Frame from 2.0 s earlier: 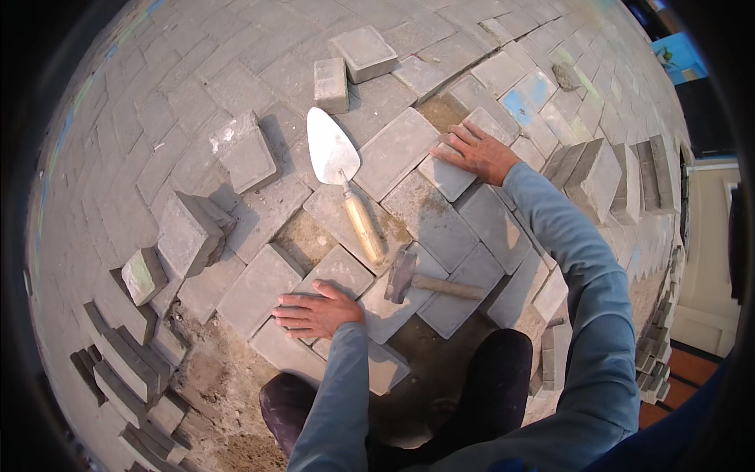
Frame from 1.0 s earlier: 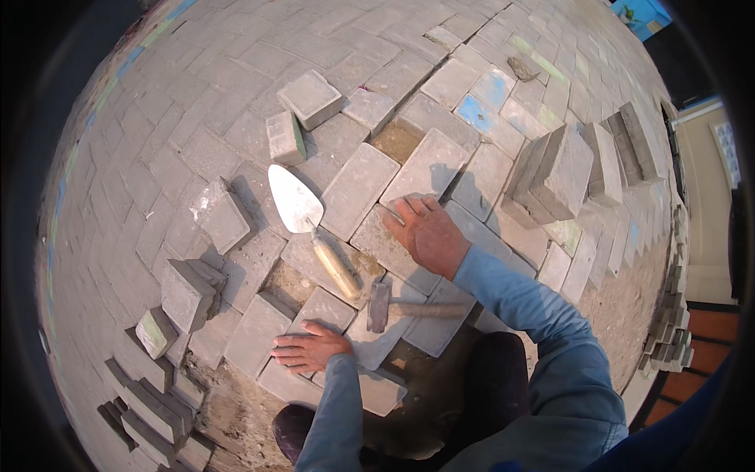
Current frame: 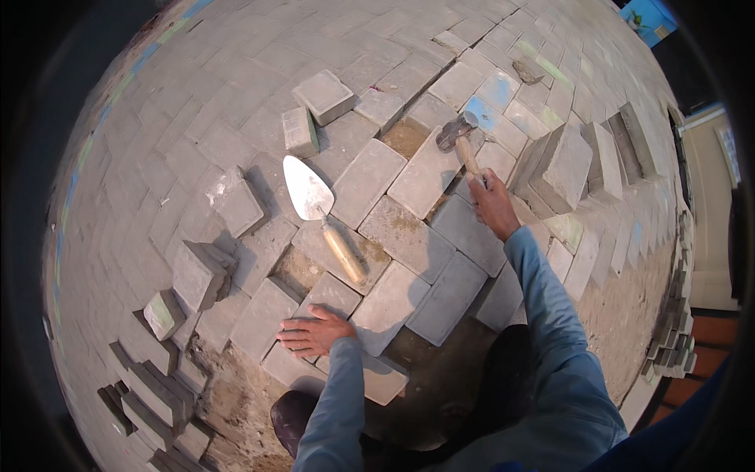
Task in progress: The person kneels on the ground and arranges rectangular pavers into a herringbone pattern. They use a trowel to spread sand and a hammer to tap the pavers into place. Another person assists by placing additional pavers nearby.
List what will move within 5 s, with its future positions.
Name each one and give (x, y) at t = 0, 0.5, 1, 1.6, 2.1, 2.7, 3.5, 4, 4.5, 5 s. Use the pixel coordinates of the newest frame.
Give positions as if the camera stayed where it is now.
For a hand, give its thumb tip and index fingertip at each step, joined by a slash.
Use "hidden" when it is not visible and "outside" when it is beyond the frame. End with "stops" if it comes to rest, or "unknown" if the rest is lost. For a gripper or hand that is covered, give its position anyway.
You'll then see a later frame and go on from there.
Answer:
hammer with wooden handle: (465, 151) (483, 254) (464, 240) (474, 242) (477, 237) (443, 155) (512, 241) (495, 245) (527, 339) (539, 389)
left hand: (309, 304)/(280, 322) (303, 315)/(275, 325) (428, 195)/(408, 145) (437, 193)/(418, 155) (410, 213)/(396, 185) (397, 291)/(380, 266) (390, 291)/(375, 266) (389, 286)/(375, 262) (382, 280)/(369, 256) (385, 333)/(369, 311)
right hand: (468, 177)/(473, 182) (477, 274)/(473, 283) (464, 259)/(456, 267) (471, 259)/(464, 270) (471, 256)/(467, 264) (452, 180)/(462, 177) (521, 266)/(520, 279) (501, 262)/(507, 267) (521, 363)/(521, 355) (531, 409)/(530, 401)

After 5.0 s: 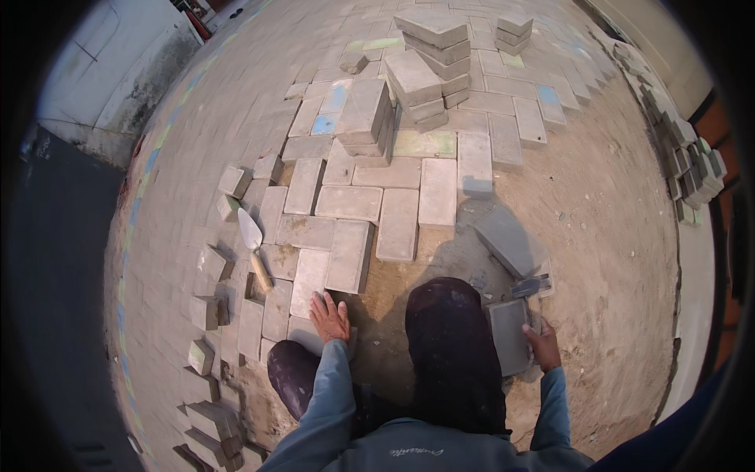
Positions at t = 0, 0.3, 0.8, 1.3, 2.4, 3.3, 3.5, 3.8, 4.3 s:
hammer with wooden handle: (533, 302) (538, 343) hidden hidden (543, 322) (543, 322) (543, 322) hidden hidden
gray rectangular paver: (363, 110) (363, 110) (363, 110) (363, 110) (376, 105) (587, 259) hidden hidden hidden
gray rectangular paver: (368, 143) (368, 143) (368, 143) (368, 143) (368, 143) (368, 143) (368, 143) (372, 119) (396, 171)
left hand: (342, 306)/(324, 294) (357, 325)/(337, 313) (359, 322)/(341, 309) (332, 337)/(311, 335) unknown
right hand: (525, 326)/(525, 319) (535, 364)/(536, 365) (502, 265)/(507, 246) (512, 246)/(521, 210) (358, 105)/(392, 79) (576, 208)/(584, 190) (436, 143)/(454, 133) (366, 113)/(399, 89) (407, 169)/(421, 125)

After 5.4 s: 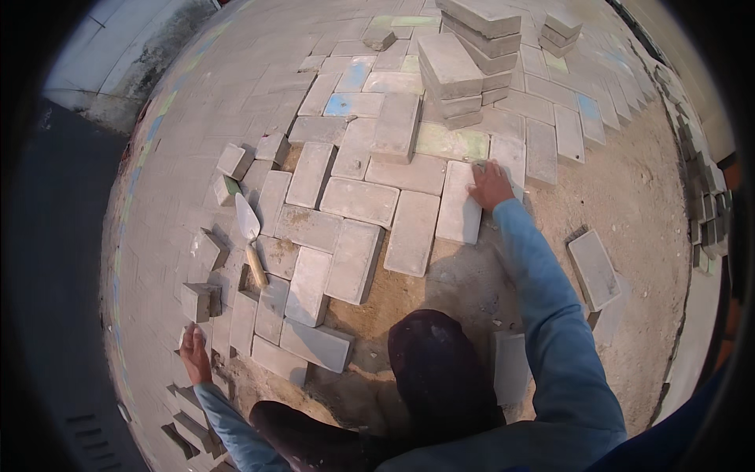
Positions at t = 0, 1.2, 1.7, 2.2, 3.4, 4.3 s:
left hand: (195, 337)/(194, 332) (201, 198)/(204, 194) (275, 169)/(274, 157) (284, 159)/(293, 128) (292, 143)/(301, 121) (292, 157)/(304, 127)
right hand: (468, 192)/(476, 165) (450, 209)/(462, 169) (464, 217)/(472, 172) (471, 227)/(477, 178) (337, 145)/(345, 143) (324, 145)/(340, 140)

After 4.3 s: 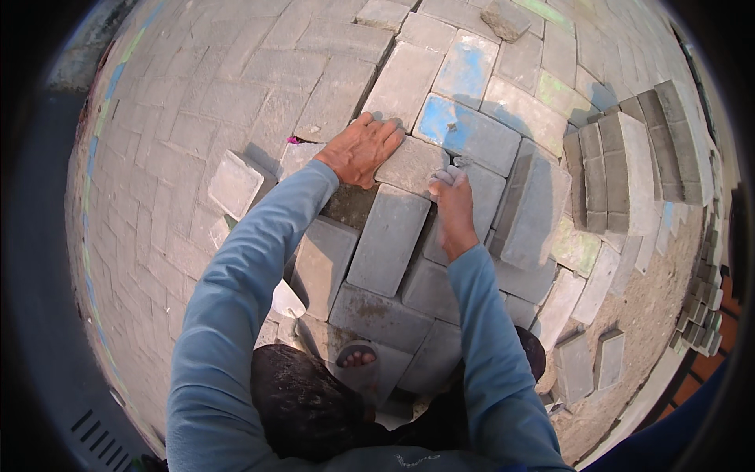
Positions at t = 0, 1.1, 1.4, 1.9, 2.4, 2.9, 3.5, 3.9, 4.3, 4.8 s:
gray rectangular paver: (531, 210) (531, 210) (531, 210) (531, 210) (531, 210) (531, 210) (536, 205) (548, 273) (590, 288) (590, 288)
left hand: (369, 176)/(399, 132) (382, 180)/(381, 132) (384, 175)/(379, 129) unknown
right hand: (434, 182)/(447, 167) (460, 179)/(464, 170) (458, 163)/(459, 157) (463, 153)/(463, 152) (595, 296)/(605, 295) (450, 250)/(462, 237) (507, 204)/(557, 190) (540, 291)/(582, 253) (543, 261)/(550, 247) (445, 257)/(465, 245)

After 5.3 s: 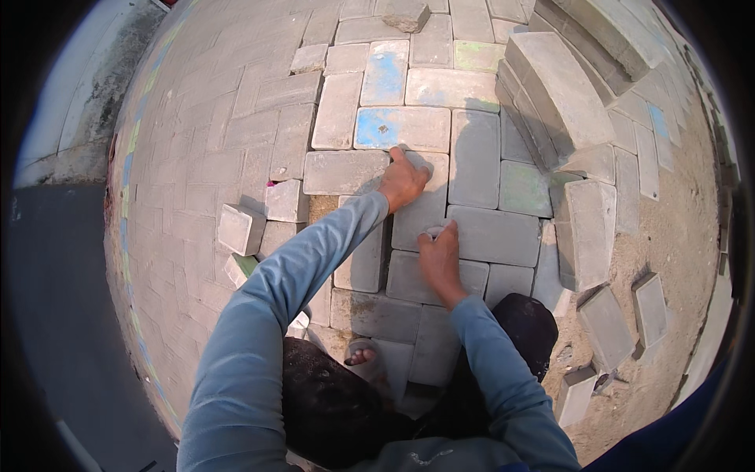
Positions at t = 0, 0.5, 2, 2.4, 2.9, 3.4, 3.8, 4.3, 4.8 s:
left hand: (431, 172)/(401, 151) (442, 203)/(398, 156) (426, 154)/(399, 153) (409, 152)/(396, 152) (344, 184)/(347, 174) (324, 282)/(303, 266) (335, 284)/(310, 264) (328, 283)/(305, 265) (289, 295)/(285, 299)
right hand: (421, 236)/(437, 229) (422, 236)/(434, 227) (423, 236)/(439, 226) (428, 233)/(439, 225) (441, 231)/(452, 217) (422, 180)/(428, 159) (408, 175)/(424, 152) (376, 228)/(382, 215) (307, 346)/(316, 335)

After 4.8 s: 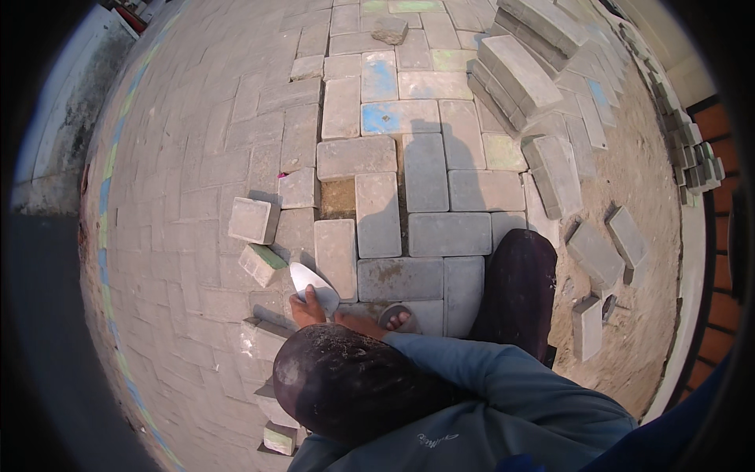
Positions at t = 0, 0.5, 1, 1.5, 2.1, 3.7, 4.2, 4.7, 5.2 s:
steel trowel with wooden handle: (323, 304) (459, 191) (482, 170) (472, 170) (473, 179) hidden (509, 162) stops
left hand: (309, 284)/(304, 292) (343, 263)/(323, 250) (350, 267)/(327, 250) (352, 265)/(329, 248) (350, 267)/(327, 250) (369, 251)/(339, 237) (358, 268)/(333, 248) (354, 270)/(330, 250) (349, 268)/(326, 249)
right hand: (337, 332)/(343, 321) (468, 197)/(471, 198) (481, 169)/(487, 180) (478, 177)/(483, 178) (475, 190)/(481, 187) unknown

